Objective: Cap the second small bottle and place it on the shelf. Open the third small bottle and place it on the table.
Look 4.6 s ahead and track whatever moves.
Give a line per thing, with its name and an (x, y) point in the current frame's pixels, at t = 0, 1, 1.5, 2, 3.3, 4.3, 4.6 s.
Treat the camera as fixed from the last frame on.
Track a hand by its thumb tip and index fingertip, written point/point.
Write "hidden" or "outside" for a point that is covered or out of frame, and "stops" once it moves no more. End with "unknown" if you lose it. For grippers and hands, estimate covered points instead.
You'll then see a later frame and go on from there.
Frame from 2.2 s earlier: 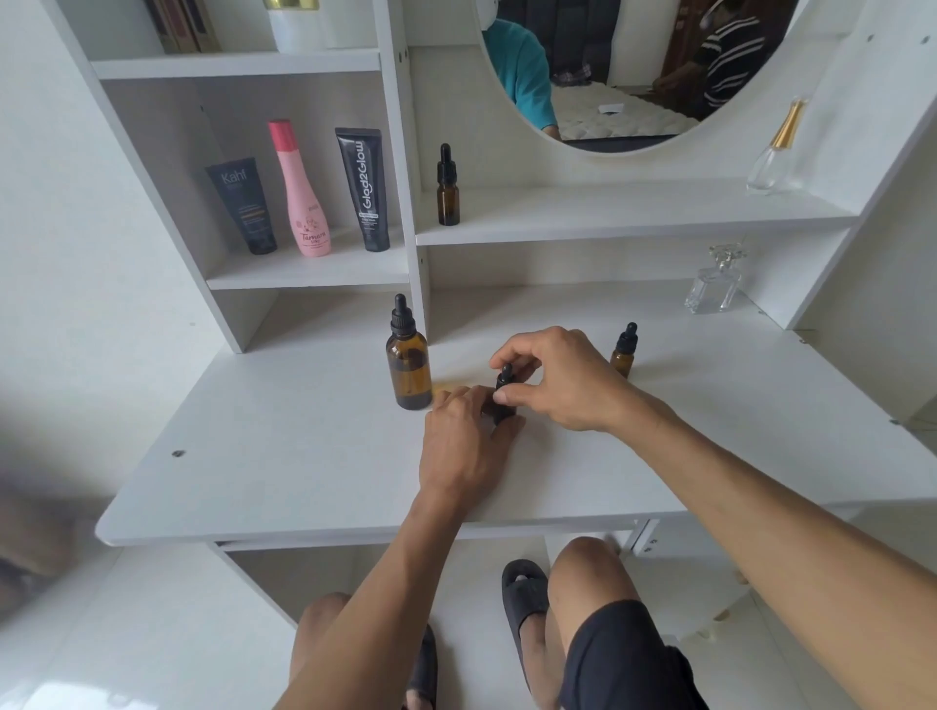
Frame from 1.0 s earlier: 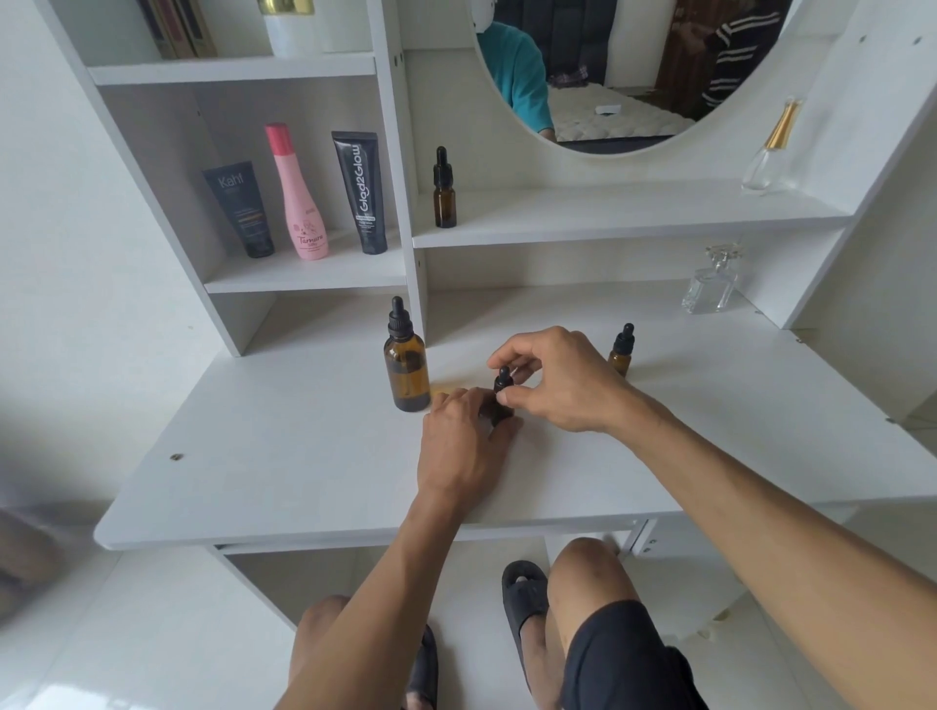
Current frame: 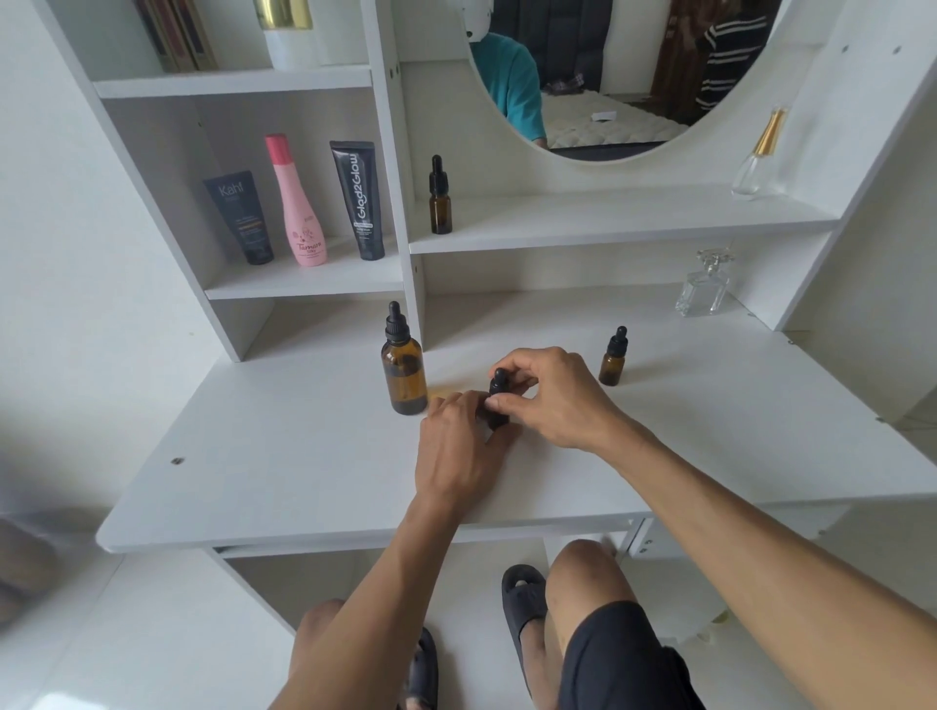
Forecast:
small amber dropper bottle: (498, 403) (490, 192) (479, 196) stops
small amber bottle: (612, 366) (612, 366) (612, 366) (612, 366) (577, 374) (502, 404) (503, 404)
small black dropper cap: (618, 343) hidden hidden hidden (589, 344) (505, 381) (503, 380)
left hand: (513, 418)/(494, 414) (532, 388)/(492, 352) (534, 388)/(493, 353) (531, 386)/(491, 351) (524, 402)/(496, 375) (511, 415)/(502, 409) (512, 414)/(502, 408)
right hand: (489, 402)/(493, 386) (480, 172)/(484, 164) (468, 180)/(473, 170) (469, 183)/(491, 155) (572, 357)/(574, 332) (490, 393)/(495, 374) (503, 395)/(490, 371)

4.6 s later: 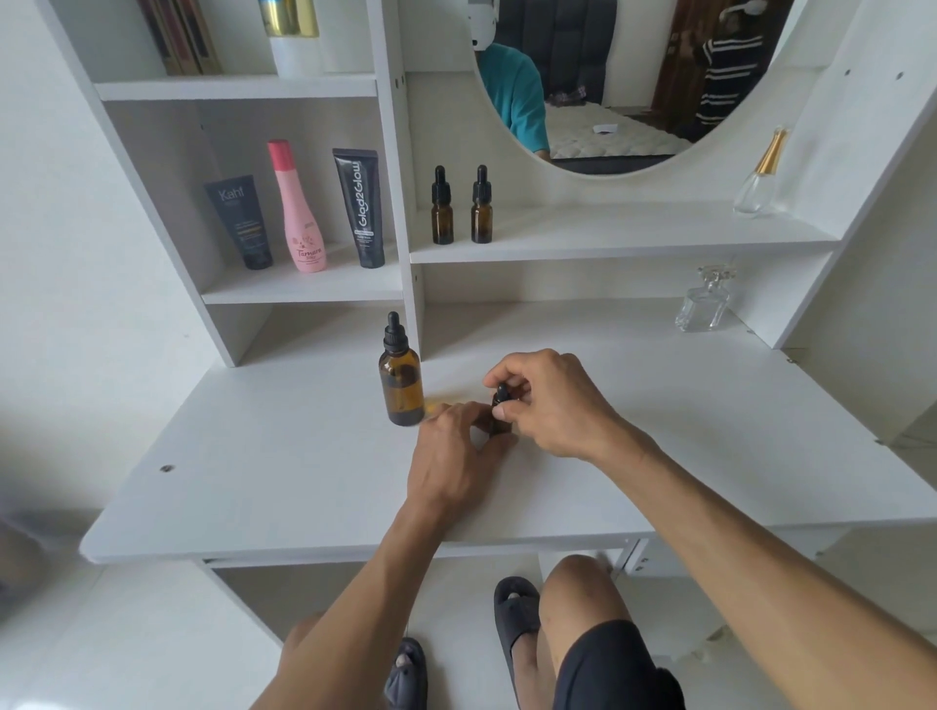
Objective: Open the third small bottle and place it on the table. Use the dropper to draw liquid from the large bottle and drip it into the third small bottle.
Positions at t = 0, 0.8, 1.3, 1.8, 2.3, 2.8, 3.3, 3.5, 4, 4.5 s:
small black dropper cap: (502, 394) (501, 394) (503, 385) (561, 372) (568, 402) stops
large glass dropper with black cap: (395, 337) (395, 337) (395, 337) (395, 337) (395, 337) (395, 337) (395, 337) (395, 337) (395, 336) (392, 300)
left hand: (510, 428)/(500, 421) (511, 429)/(501, 422) (511, 429)/(501, 423) (511, 429)/(501, 420) (511, 427)/(501, 419) (514, 428)/(501, 420) (485, 442)/(475, 421) (437, 414)/(411, 412) (425, 386)/(392, 359) (422, 388)/(391, 361)
right hand: (501, 409)/(489, 383) (491, 413)/(483, 378) (491, 404)/(487, 383) (549, 380)/(546, 367) (557, 407)/(559, 384) (550, 413)/(558, 380) (534, 385)/(537, 351) (468, 358)/(471, 333) (381, 333)/(385, 314) (380, 278)/(377, 288)

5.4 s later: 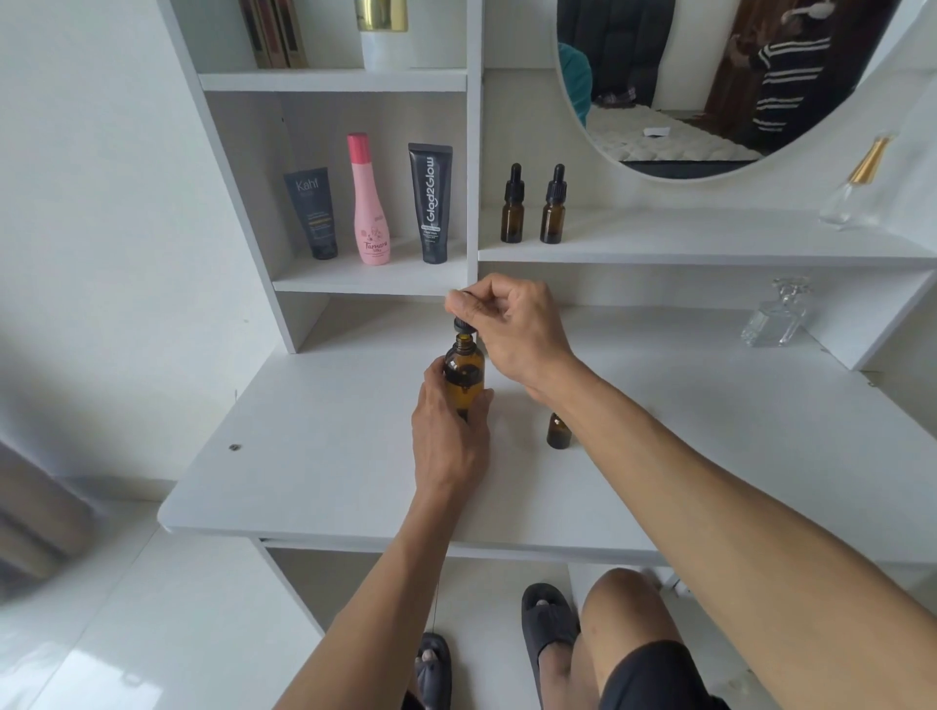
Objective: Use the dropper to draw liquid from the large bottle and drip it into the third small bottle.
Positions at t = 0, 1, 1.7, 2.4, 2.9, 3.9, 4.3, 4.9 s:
large glass dropper with black cap: (464, 324) (472, 304) (502, 254) (592, 319) (586, 335) (578, 352) (582, 343) (500, 261)
right hand: (448, 295)/(456, 313) (459, 274)/(466, 284) (499, 207)/(500, 221) (591, 271)/(590, 284) (584, 293)/(585, 307) (571, 312)/(574, 329) (575, 302)/(579, 316) (499, 208)/(500, 224)

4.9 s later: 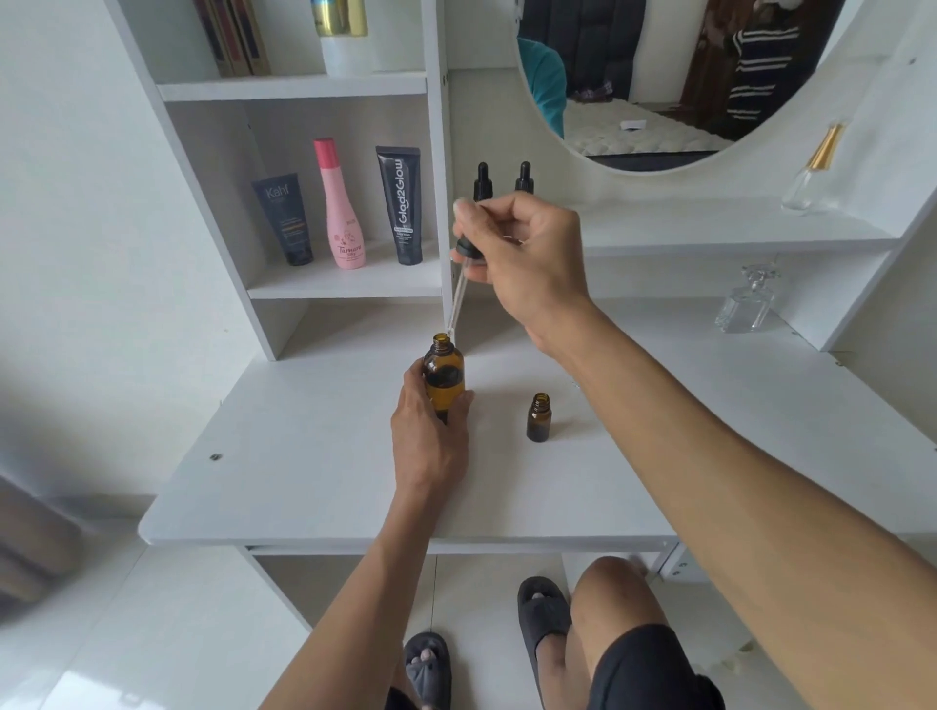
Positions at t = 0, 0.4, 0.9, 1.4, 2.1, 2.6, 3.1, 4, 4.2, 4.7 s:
large glass dropper with black cap: (467, 259) (445, 267) (440, 289) (441, 324) (443, 311) (452, 272) (493, 257) (567, 324) (564, 328) (554, 340)
right hand: (462, 207)/(465, 223) (431, 215)/(438, 234) (422, 247)/(430, 264) (423, 294)/(433, 313) (427, 277)/(438, 293) (440, 227)/(451, 244) (489, 200)/(495, 219) (565, 277)/(566, 295) (560, 283)/(562, 299) (546, 300)/(548, 316)

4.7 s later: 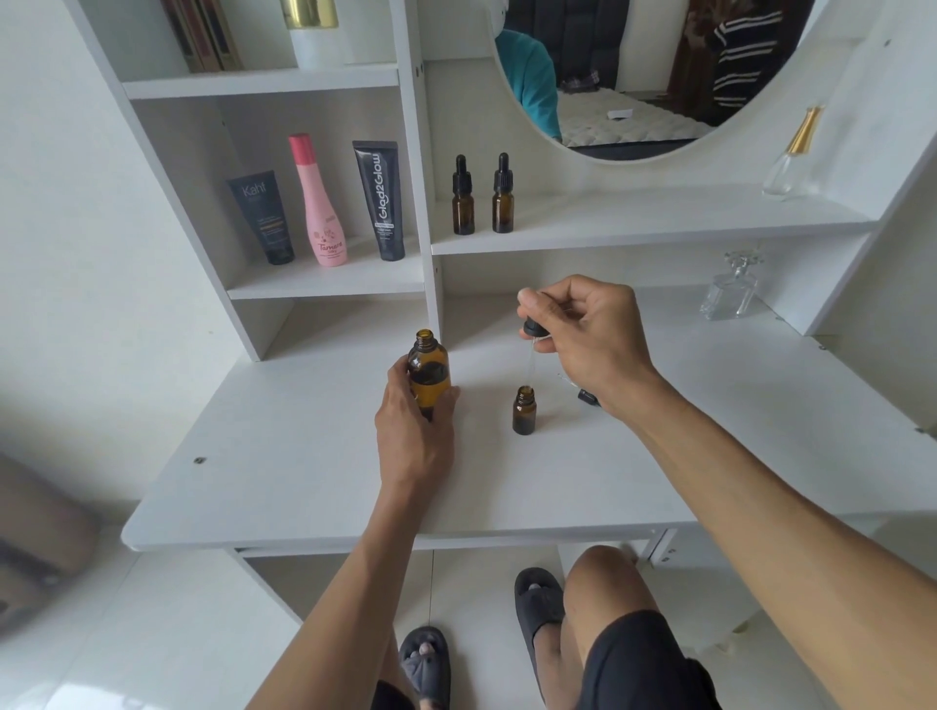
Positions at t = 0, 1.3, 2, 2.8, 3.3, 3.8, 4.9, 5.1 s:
large glass dropper with black cap: (534, 332) (531, 339) (528, 300) (426, 261) (423, 276) (423, 310) (424, 283) (429, 270)
right hand: (524, 292)/(528, 308) (516, 299)/(526, 317) (517, 253)/(522, 266) (411, 212)/(424, 233) (403, 228)/(415, 248) (402, 277)/(416, 297) (405, 241)/(417, 255) (413, 223)/(425, 242)

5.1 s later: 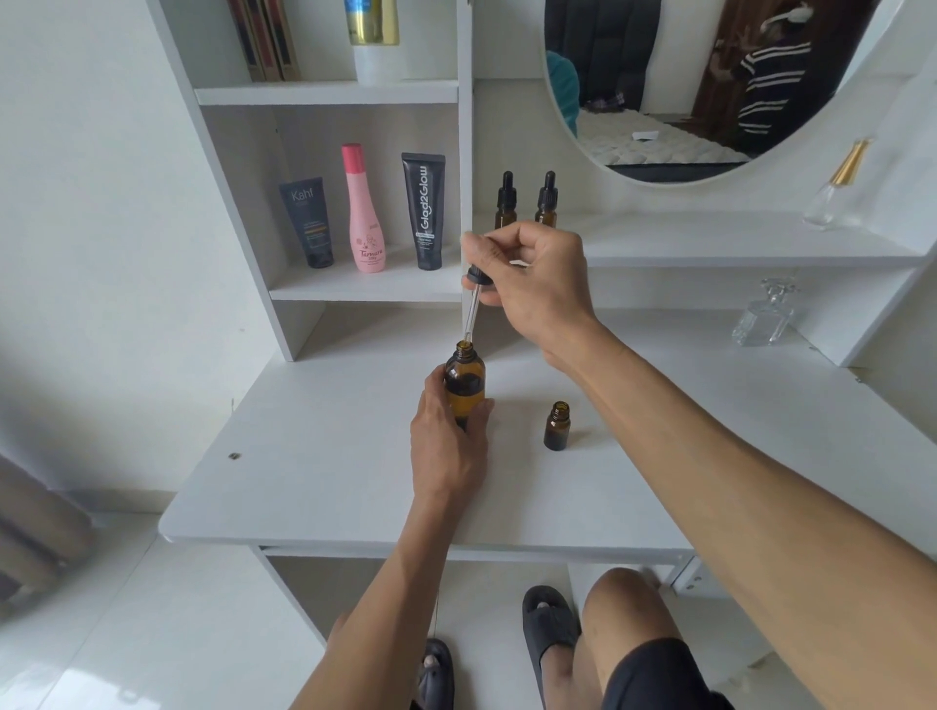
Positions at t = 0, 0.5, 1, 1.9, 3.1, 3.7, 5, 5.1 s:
large glass dropper with black cap: (477, 283) (526, 272) (588, 320) (579, 345) (582, 341) (582, 340) (468, 314) (465, 330)
right hand: (466, 236)/(475, 255) (524, 218)/(529, 238) (585, 270)/(589, 287) (572, 303)/(574, 320) (569, 295)/(578, 315) (570, 295)/(579, 316) (450, 280)/(461, 294) (446, 300)/(459, 313)

